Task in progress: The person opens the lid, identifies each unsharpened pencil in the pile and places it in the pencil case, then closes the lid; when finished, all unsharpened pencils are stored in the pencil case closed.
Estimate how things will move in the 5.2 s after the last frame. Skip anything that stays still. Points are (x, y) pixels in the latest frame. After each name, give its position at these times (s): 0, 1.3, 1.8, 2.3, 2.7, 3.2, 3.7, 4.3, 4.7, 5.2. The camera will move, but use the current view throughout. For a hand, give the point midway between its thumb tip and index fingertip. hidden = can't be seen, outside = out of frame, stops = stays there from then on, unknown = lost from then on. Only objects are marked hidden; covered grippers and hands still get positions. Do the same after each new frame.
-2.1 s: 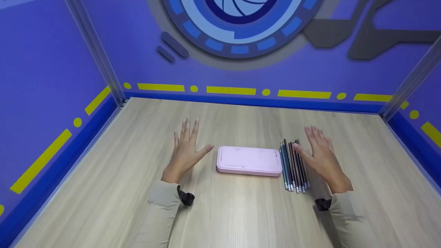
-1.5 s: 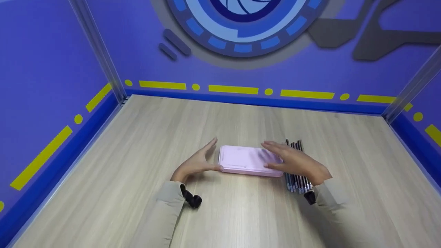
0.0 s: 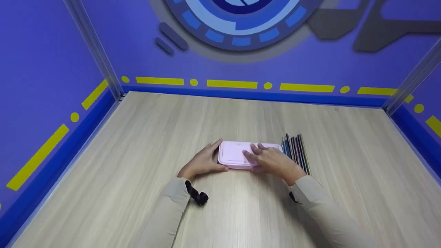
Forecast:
pink pencil case: (249, 156) (251, 155) (251, 155) (252, 153) (252, 147) stops
right hand: (250, 164) (277, 148) (278, 146) (281, 135) (289, 122) (284, 118) (282, 122) (289, 127) (302, 142) (308, 156)

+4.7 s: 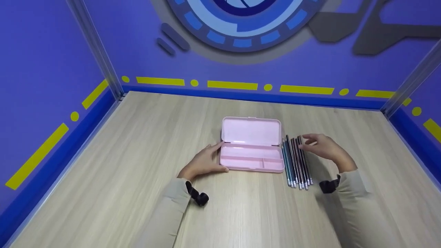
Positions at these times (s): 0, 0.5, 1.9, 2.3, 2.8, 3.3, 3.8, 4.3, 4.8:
yellow pencil: (306, 160) (306, 160) (309, 158) (309, 153) (299, 139) (281, 135) (262, 143) (252, 145) (251, 153)
right hand: (302, 144) (307, 157) (309, 158) (310, 154) (303, 143) (285, 138) (268, 146) (257, 149) (256, 151)

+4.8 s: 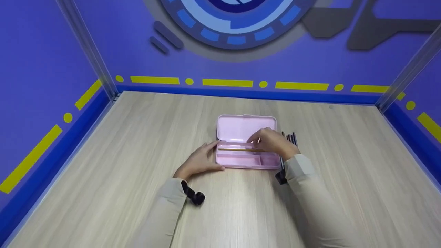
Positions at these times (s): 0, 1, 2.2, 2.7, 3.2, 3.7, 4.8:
dark blue pencil: (300, 158) (300, 158) (300, 158) (299, 158) (302, 157) (304, 158) (274, 135)
right hand: (252, 149) (277, 141) (299, 155) (298, 154) (299, 155) (301, 155) (276, 137)

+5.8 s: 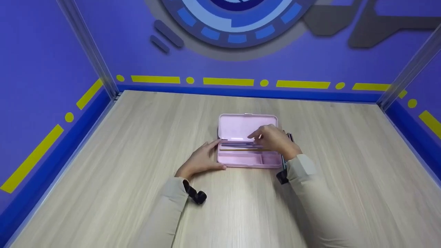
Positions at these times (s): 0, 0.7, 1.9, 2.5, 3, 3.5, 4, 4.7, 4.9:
dark purple pencil: (299, 158) (299, 158) (299, 158) (301, 156) (302, 153) (298, 142) (283, 132) (260, 137) (254, 140)
right hand: (255, 143) (276, 143) (299, 156) (300, 155) (301, 152) (298, 141) (285, 135) (263, 140) (256, 142)

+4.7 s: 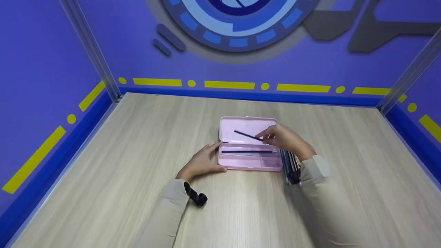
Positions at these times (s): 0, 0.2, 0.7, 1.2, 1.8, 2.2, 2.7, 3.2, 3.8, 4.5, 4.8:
dark purple pencil: (260, 140) (255, 142) (248, 150) stops
reddish-pink pencil: (296, 161) (296, 161) (296, 161) (296, 161) (296, 161) (296, 161) (296, 161) (297, 159) (300, 158) (292, 144) (283, 136)
right hand: (263, 143) (257, 145) (254, 145) (266, 146) (287, 148) (296, 152) (296, 156) (296, 156) (296, 155) (293, 143) (285, 138)

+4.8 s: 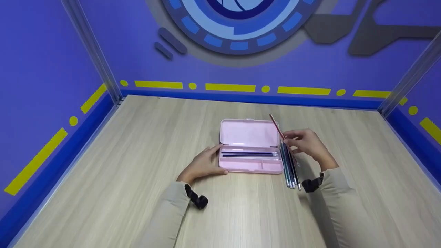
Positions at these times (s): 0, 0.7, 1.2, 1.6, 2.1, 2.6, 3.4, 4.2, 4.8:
reddish-pink pencil: (284, 138) (257, 139) (252, 147) (250, 157) stops
black pencil: (294, 165) (294, 165) (294, 165) (294, 165) (294, 165) (294, 165) (295, 164) (299, 162) (293, 148)
right hand: (285, 141) (260, 143) (254, 149) (257, 150) (273, 148) (289, 152) (295, 158) (296, 157) (293, 144)

